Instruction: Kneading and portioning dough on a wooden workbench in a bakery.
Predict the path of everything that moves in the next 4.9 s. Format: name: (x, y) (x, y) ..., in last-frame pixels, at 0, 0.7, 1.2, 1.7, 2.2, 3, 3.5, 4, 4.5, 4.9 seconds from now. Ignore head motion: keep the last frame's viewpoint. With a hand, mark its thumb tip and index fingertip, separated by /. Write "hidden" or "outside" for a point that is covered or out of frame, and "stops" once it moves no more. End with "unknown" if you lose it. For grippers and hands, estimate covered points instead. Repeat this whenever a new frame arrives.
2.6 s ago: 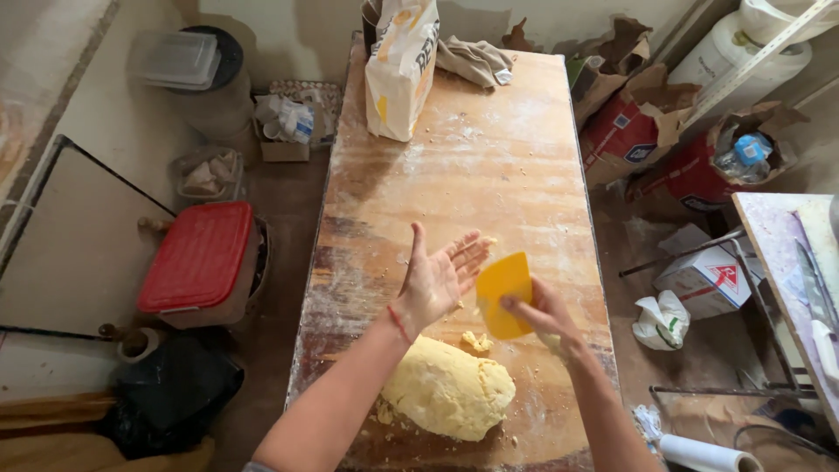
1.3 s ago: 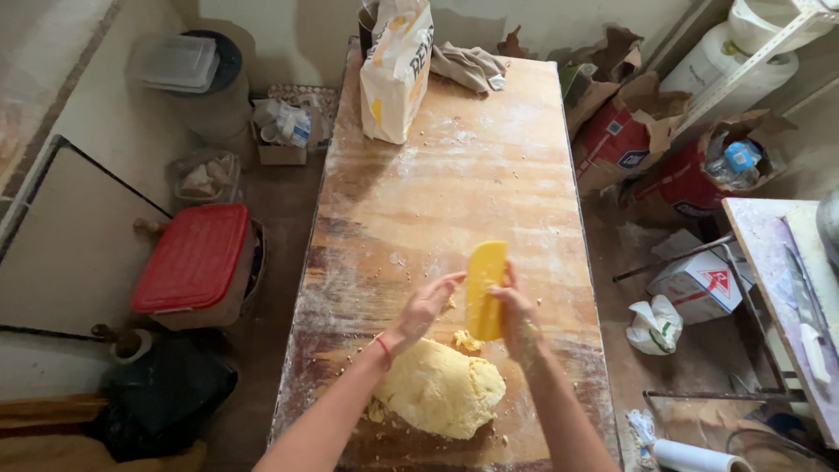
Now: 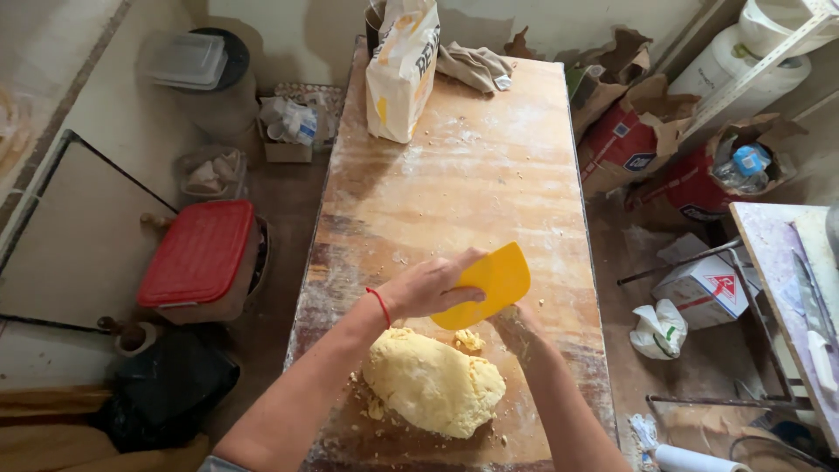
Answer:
yellow plastic dough scraper: (486, 286) (480, 304) (476, 290) (462, 259) (483, 294) (482, 306) (485, 319) (460, 288) (426, 249) (434, 275)
left hand: (480, 293)/(484, 259) (472, 310)/(482, 279) (470, 295)/(467, 264) (454, 262)/(452, 233) (475, 302)/(474, 271) (471, 313)/(473, 281) (476, 323)/(479, 299) (441, 275)/(447, 266) (406, 243)/(405, 233) (415, 268)/(414, 259)
right hand: (493, 285)/(484, 273) (478, 295)/(474, 263) (540, 252)/(496, 227) (550, 237)/(488, 208) (527, 235)/(463, 221) (498, 242)/(454, 243) (504, 237)/(470, 236) (487, 262)/(459, 271) (470, 314)/(460, 298) (471, 306)/(469, 305)

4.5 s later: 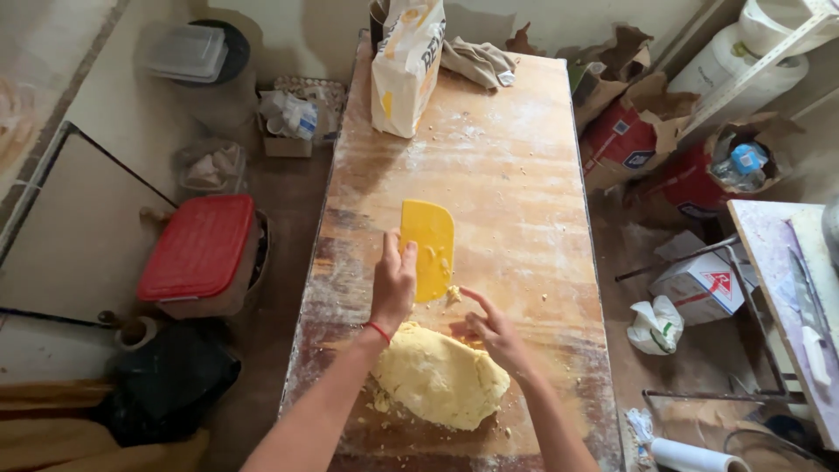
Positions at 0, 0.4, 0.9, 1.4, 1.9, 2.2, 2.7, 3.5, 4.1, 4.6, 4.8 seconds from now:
yellow plastic dough scraper: (427, 249) (434, 276) (431, 260) (490, 283) (489, 305) (502, 313) (558, 344) (573, 318) stops
large lump of yellow dough: (440, 378) (440, 378) (440, 378) (440, 378) (440, 378) (440, 378) (466, 362) (469, 358) (471, 259) (479, 280) (484, 302)
left hand: (408, 243)/(407, 234) (417, 268)/(415, 260) (413, 252)/(415, 248) (393, 262)/(440, 261) (405, 280)/(428, 251) (418, 281)/(432, 246) (455, 311)/(441, 322) (454, 385)/(439, 349) (456, 234)/(447, 259) (466, 282)/(454, 271) (470, 311)/(459, 298)
right hand: (471, 314)/(461, 299) (472, 307)/(469, 305) (470, 330)/(457, 328) (499, 300)/(490, 287) (497, 325)/(495, 309) (511, 339)/(510, 320) (550, 341)/(571, 322) (486, 391)/(498, 363) (490, 236)/(489, 241) (501, 280)/(500, 271) (515, 318)/(509, 304)

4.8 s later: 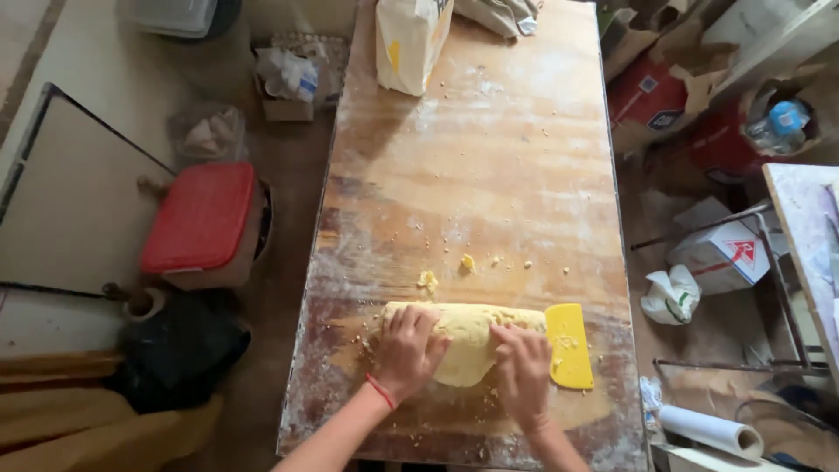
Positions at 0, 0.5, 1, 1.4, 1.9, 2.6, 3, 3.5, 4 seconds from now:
large lump of yellow dough: (463, 341) (455, 343) (449, 380) (472, 245) (473, 270) (473, 365) (430, 378) (435, 374) (434, 299)
left hand: (449, 336)/(438, 315) (471, 350)/(461, 311) (449, 433)/(454, 394) (472, 184)/(451, 166) (490, 229)/(472, 223) (397, 329)/(410, 312) (379, 314)/(407, 322) (380, 324)/(386, 298) (435, 315)/(433, 277)
right hand: (503, 347)/(498, 328) (492, 334)/(488, 314) (472, 424)/(489, 392) (496, 178)/(507, 166) (484, 220)/(471, 222) (561, 318)/(532, 311) (485, 352)/(469, 347) (501, 369)/(496, 343) (472, 318)/(480, 289)

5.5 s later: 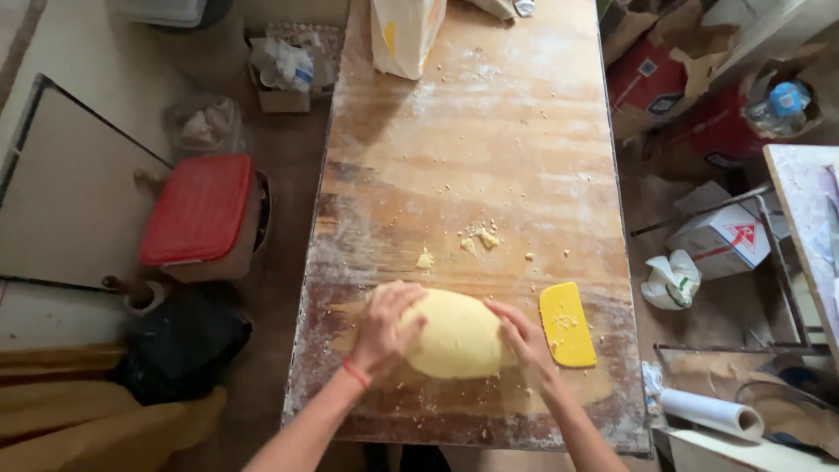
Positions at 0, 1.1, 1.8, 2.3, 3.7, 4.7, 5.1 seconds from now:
large lump of yellow dough: (452, 333) (413, 414) (395, 298) (419, 376) (440, 301) (456, 240) (447, 279)
left hand: (425, 316)/(424, 294) (400, 445)/(376, 401) (374, 282)/(363, 267) (363, 357)/(374, 326) (433, 327)/(420, 285) (459, 216)/(445, 198) (425, 284)/(418, 258)
right hand: (501, 320)/(489, 302) (434, 448)/(442, 419) (409, 246)/(404, 243) (381, 393)/(388, 353) (457, 330)/(465, 301) (479, 223)/(480, 205) (469, 305)/(480, 275)

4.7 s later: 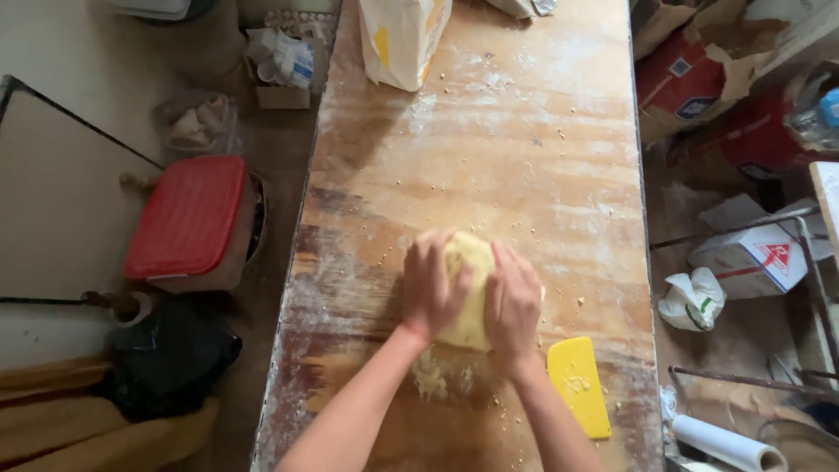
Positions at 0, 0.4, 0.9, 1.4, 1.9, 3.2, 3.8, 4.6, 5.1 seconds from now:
yellow plastic dough scraper: (578, 385) (578, 385) (578, 385) (578, 385) (578, 385) (578, 385) (562, 383) (447, 340) (384, 370)
large lump of yellow dough: (467, 290) (455, 342) (450, 364) (428, 409) (450, 291) (424, 328) (388, 424) (396, 434) (396, 435)
left hand: (472, 260)/(453, 234) (427, 349)/(419, 319) (474, 348)/(469, 326) (408, 466)/(415, 436) (470, 269)/(457, 249) (452, 295)/(425, 303) outside/(381, 430) outside/(387, 442) outside/(389, 436)
right hand: (497, 271)/(497, 245) (483, 376)/(498, 338) (505, 367)/(498, 336) (424, 460)/(452, 461) (481, 286)/(493, 253) (430, 381)/(451, 325) (566, 375)/(567, 372) (456, 333)/(469, 326) (404, 373)/(406, 354)

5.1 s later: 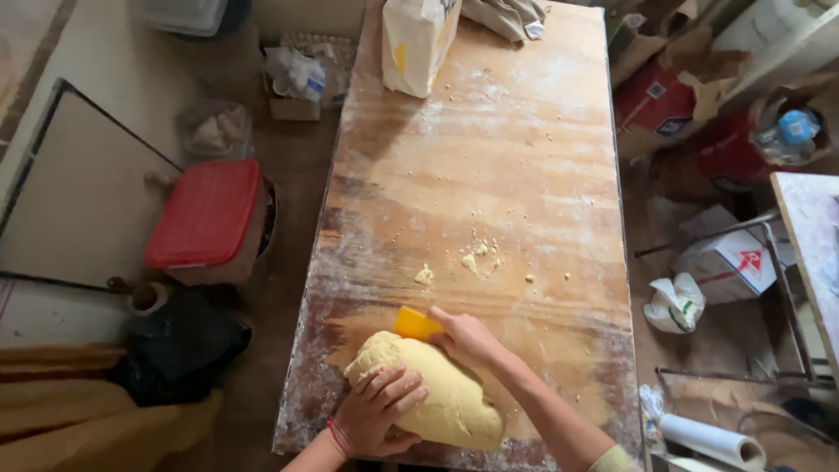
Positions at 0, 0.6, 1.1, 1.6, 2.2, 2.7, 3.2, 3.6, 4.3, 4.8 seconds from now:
yellow plastic dough scraper: (418, 325) (593, 295) (494, 236) (415, 258) (399, 337) (548, 223) (498, 240) (430, 329) (486, 179) (403, 316)
left hand: (417, 432)/(423, 387) (436, 414)/(431, 361) (442, 403)/(439, 355) (445, 401)/(444, 356) (447, 406)/(442, 353) (451, 412)/(446, 360) (444, 405)/(438, 354) (441, 402)/(436, 350) (438, 386)/(440, 353) (441, 395)/(436, 345)
right hand: (430, 338)/(431, 321) (594, 289)/(604, 289) (497, 235)/(509, 230) (426, 257)/(431, 241) (431, 344)/(428, 336) (559, 220)/(562, 217) (508, 239)/(509, 226) (449, 347)/(451, 334) (495, 174)/(505, 162) (435, 329)/(427, 316)

